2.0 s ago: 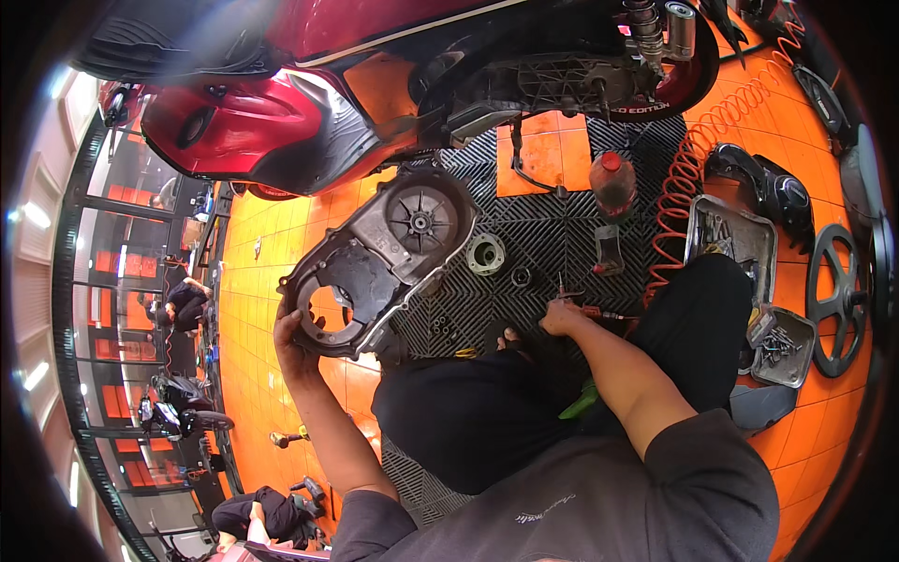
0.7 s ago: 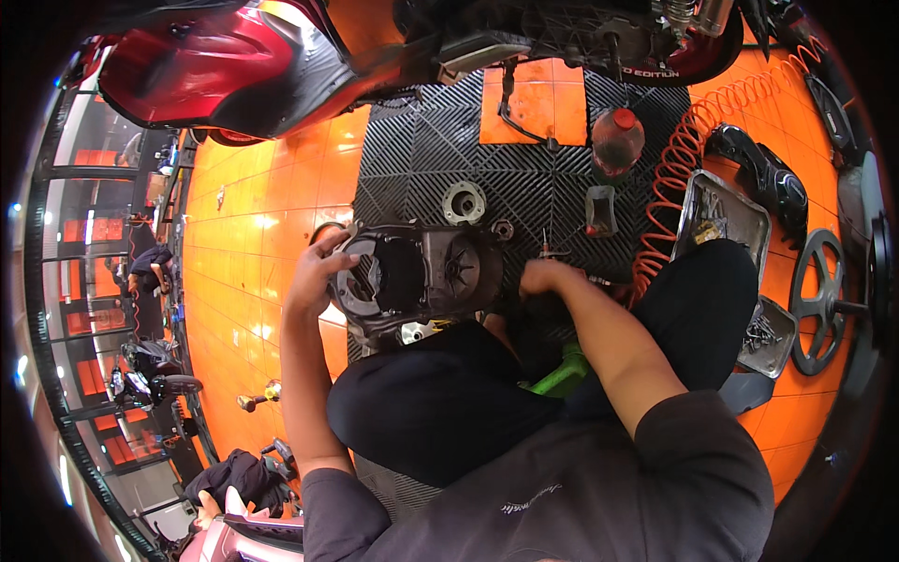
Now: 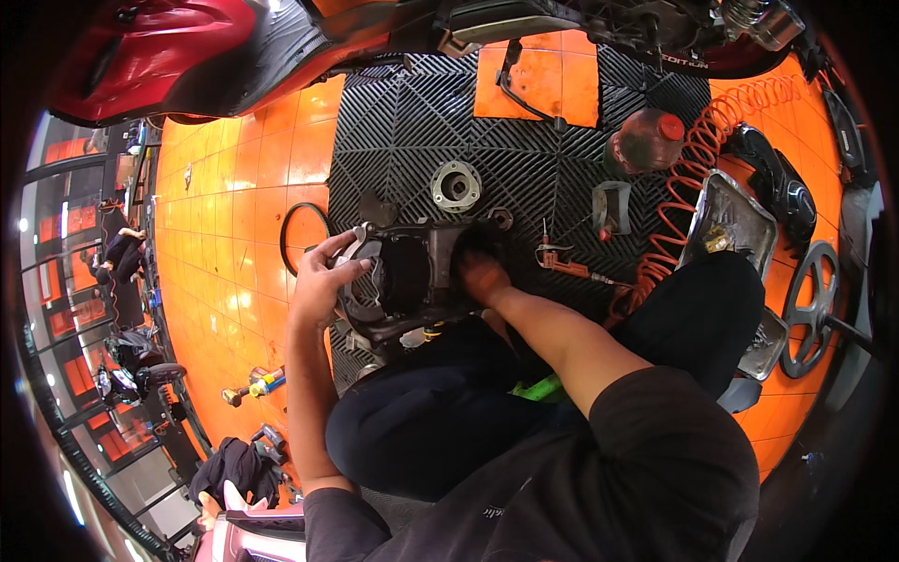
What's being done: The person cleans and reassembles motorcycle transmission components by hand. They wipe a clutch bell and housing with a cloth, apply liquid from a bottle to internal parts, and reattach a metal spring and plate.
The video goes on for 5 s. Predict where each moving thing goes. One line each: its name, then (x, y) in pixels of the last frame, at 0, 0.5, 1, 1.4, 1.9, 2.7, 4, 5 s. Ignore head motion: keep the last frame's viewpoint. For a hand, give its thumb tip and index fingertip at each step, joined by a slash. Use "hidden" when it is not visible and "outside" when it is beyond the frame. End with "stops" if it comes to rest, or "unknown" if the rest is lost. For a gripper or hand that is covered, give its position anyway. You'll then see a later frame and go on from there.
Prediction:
grey metal transmission cover: (414, 273) (422, 268) (421, 270) (427, 273) (420, 268) (424, 262) (433, 266) (440, 261)
black cloth rag: (475, 247) (473, 247) (476, 246) (489, 269) (469, 248) (475, 239) (483, 249) (505, 262)
left hand: (364, 266)/(358, 237) (358, 254)/(353, 224) (361, 254)/(355, 226) (381, 251)/(377, 221) (383, 242)/(380, 215) (377, 235)/(374, 211) (377, 243)/(375, 217) (391, 226)/(388, 201)
right hand: (463, 273)/(458, 260) (474, 241)/(470, 240) (466, 268)/(467, 253) (465, 295)/(461, 291) (459, 239)/(474, 231) (458, 240)/(469, 223) (490, 258)/(489, 247) (500, 293)/(501, 283)

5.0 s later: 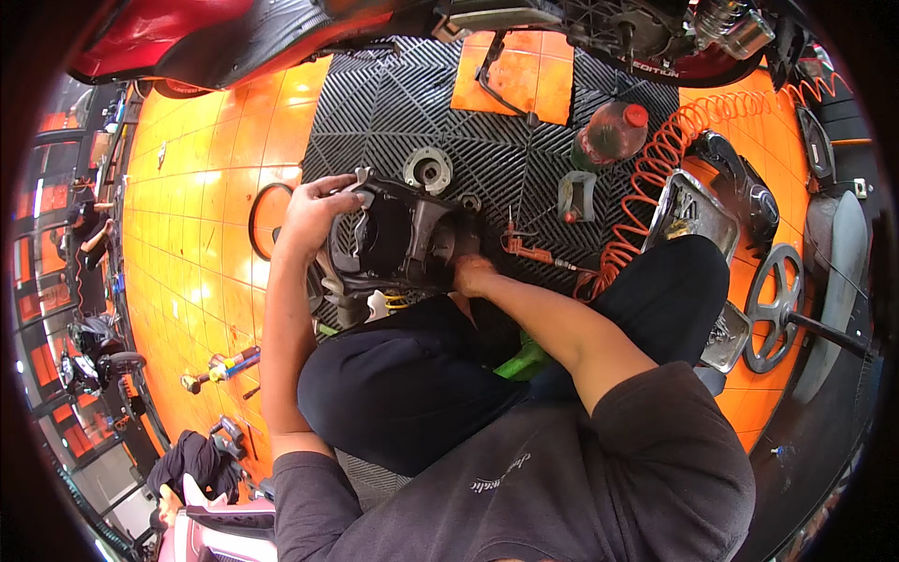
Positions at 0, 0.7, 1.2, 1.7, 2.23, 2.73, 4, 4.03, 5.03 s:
grey metal transmission cover: (403, 239) (396, 241) (393, 241) (390, 250) (265, 217) (316, 131) (325, 119) stops
black cloth rag: (464, 253) (460, 236) (455, 232) (489, 227) (495, 252) (494, 271) hidden hidden hidden
yellow and black cordless impact driver: (680, 229) (680, 229) (680, 229) (680, 229) (680, 229) (680, 229) (680, 229) (680, 229) (738, 302)
left hand: (358, 202)/(356, 182) (351, 205)/(349, 185) (347, 209)/(346, 189) (346, 226)/(345, 204) (204, 256)/(211, 244) (269, 169)/(276, 165) (453, 293)/(449, 276) (453, 295)/(448, 277) (450, 301)/(439, 289)
right hand: (459, 282)/(460, 273) (476, 251)/(472, 239) (454, 230)/(467, 219) (486, 220)/(501, 214) (487, 247)/(503, 236) (482, 267)/(490, 260) (601, 357)/(611, 346) (606, 349)/(617, 339) (724, 308)/(729, 293)

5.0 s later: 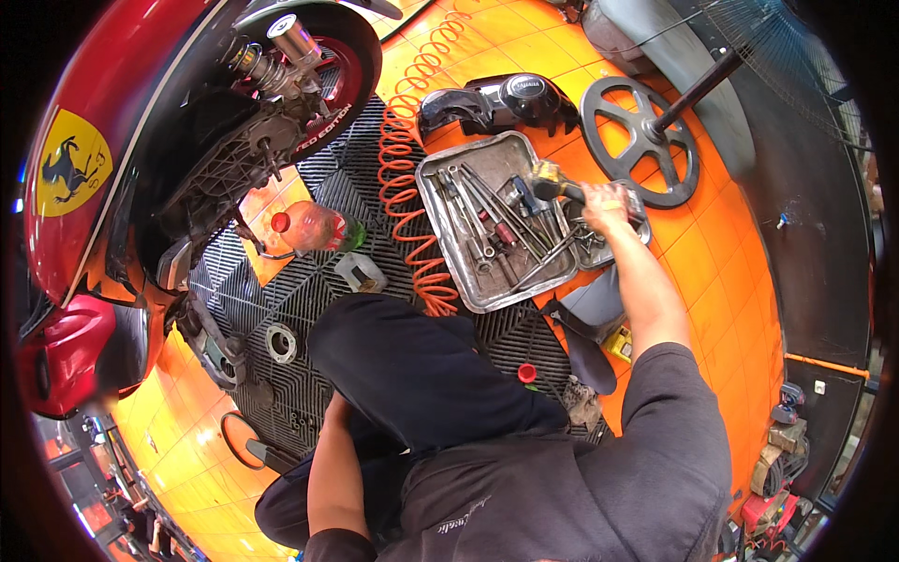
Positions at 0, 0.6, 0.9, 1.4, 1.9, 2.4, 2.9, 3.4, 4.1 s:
black cloth rag: hidden hidden (386, 375) (386, 375) (389, 373) (343, 335) (345, 309) (337, 332) (347, 362)
long screwdriver with black handle: hidden (507, 205) (462, 185) (452, 188) (446, 176) (374, 287) (376, 270) (376, 272) (337, 299)
left hand: (374, 406)/(364, 403) (392, 407)/(383, 408) (253, 398)/(245, 396) (307, 399)/(301, 392) (389, 363)/(381, 351) (304, 357)/(303, 354) (330, 331)/(324, 332) (328, 345)/(310, 336) (334, 374)/(334, 368)
right hand: (588, 204)/(582, 186) (505, 191)/(509, 174) (450, 187)/(443, 161) (448, 190)/(439, 166) (452, 159)/(445, 146) (376, 292)/(368, 272) (380, 275)/(374, 256) (381, 279)/(375, 258) (346, 292)/(348, 270)

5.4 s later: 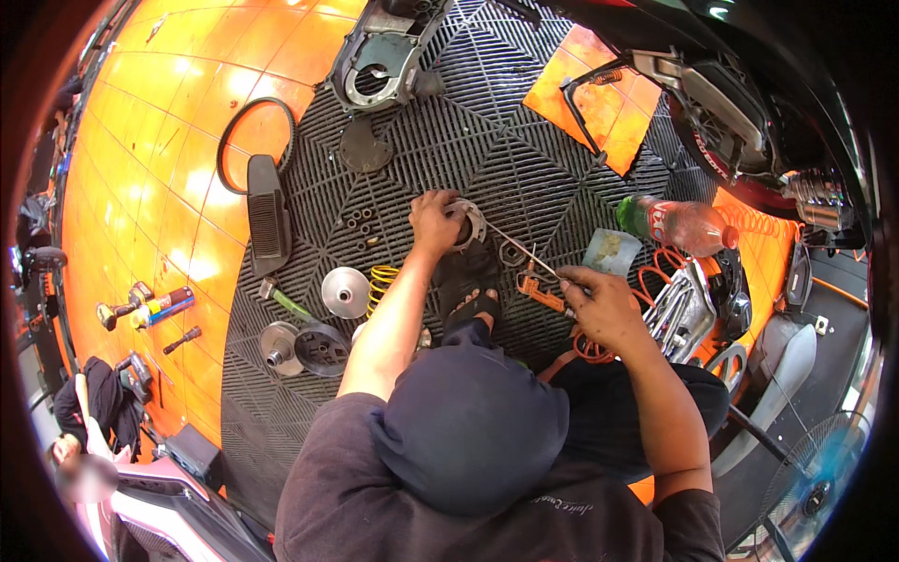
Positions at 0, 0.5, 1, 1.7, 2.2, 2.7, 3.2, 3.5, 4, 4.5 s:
long screwdriver with black handle: (537, 260) (533, 256) (531, 251) (530, 249) (523, 239) (515, 228) (513, 259) (595, 225) (794, 348) (663, 389)
round silver clutch plate: (461, 225) (463, 224) (463, 223) (464, 223) (465, 226) (460, 227) (454, 227) (461, 232) (476, 243) (476, 243)
left hand: (461, 208)/(454, 196) (466, 210)/(456, 195) (467, 211)/(458, 195) (468, 210)/(458, 195) (465, 207)/(458, 193) (468, 205)/(465, 196) (457, 193)/(457, 188) (539, 221)/(540, 223) (742, 420)/(753, 419) (603, 190)/(594, 167)
right hand: (567, 285)/(563, 275) (567, 281)/(564, 274) (568, 272)/(562, 268) (565, 268)/(562, 262) (539, 219)/(541, 217) (552, 260)/(555, 255) (538, 312)/(540, 288) (572, 301)/(579, 278) (724, 420)/(720, 410) (641, 399)/(636, 398)

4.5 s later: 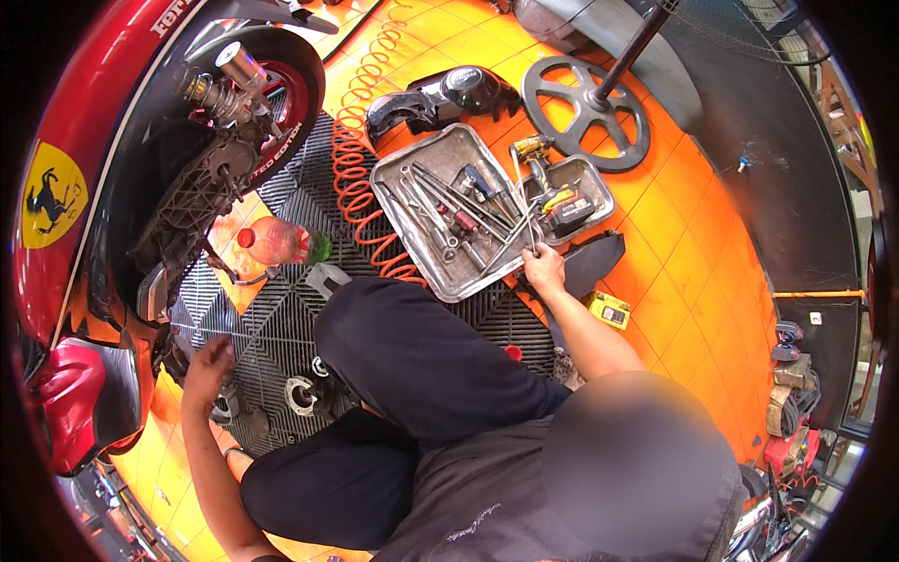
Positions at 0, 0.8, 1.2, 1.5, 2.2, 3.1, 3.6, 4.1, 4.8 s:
long screwdriver with black handle: (527, 211) (552, 167) (331, 310) (300, 385) (304, 374) (303, 372) (302, 374) (297, 378) (307, 359)
round silver clutch plate: (302, 395) (302, 402) (312, 378) (320, 374) (323, 369) (325, 367) stops
left hand: (231, 352)/(230, 341) (322, 427)/(310, 412) (314, 400)/(295, 391) (303, 385)/(293, 384) (311, 370)/(294, 369) unknown
right hand: (525, 247)/(530, 248) (541, 221)/(542, 221) (345, 324)/(313, 297) (321, 385)/(312, 377) (323, 370)/(317, 364) (327, 368)/(315, 363) (325, 369)/(314, 364) (317, 377)/(314, 369) (310, 347)/(317, 350)

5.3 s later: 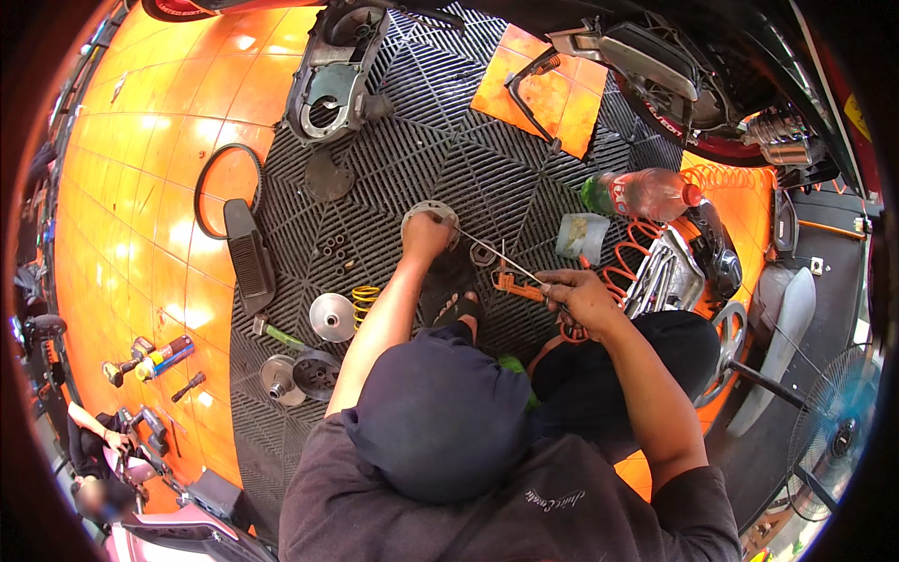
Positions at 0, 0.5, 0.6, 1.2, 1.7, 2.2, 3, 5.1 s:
long screwdriver with black handle: (517, 268) (517, 269) (518, 270) (525, 257) (635, 243) (673, 356) (724, 340) (477, 274)
round silver clutch plate: (430, 228) (426, 228) (425, 228) (422, 229) (394, 217) (365, 205) (365, 205) (426, 229)
left hand: (449, 219)/(438, 223) (444, 220)/(443, 230) (443, 218)/(442, 228) (437, 219)/(436, 226) (610, 315)/(619, 301) (458, 200)/(447, 191) (339, 260)/(322, 250) (435, 233)/(415, 202)
right hand: (545, 288)/(538, 280) (538, 289)/(533, 277) (538, 288)/(532, 278) (550, 289)/(547, 276) (629, 341)/(641, 322) (651, 380)/(650, 383) (700, 375)/(702, 364) (489, 318)/(499, 302)

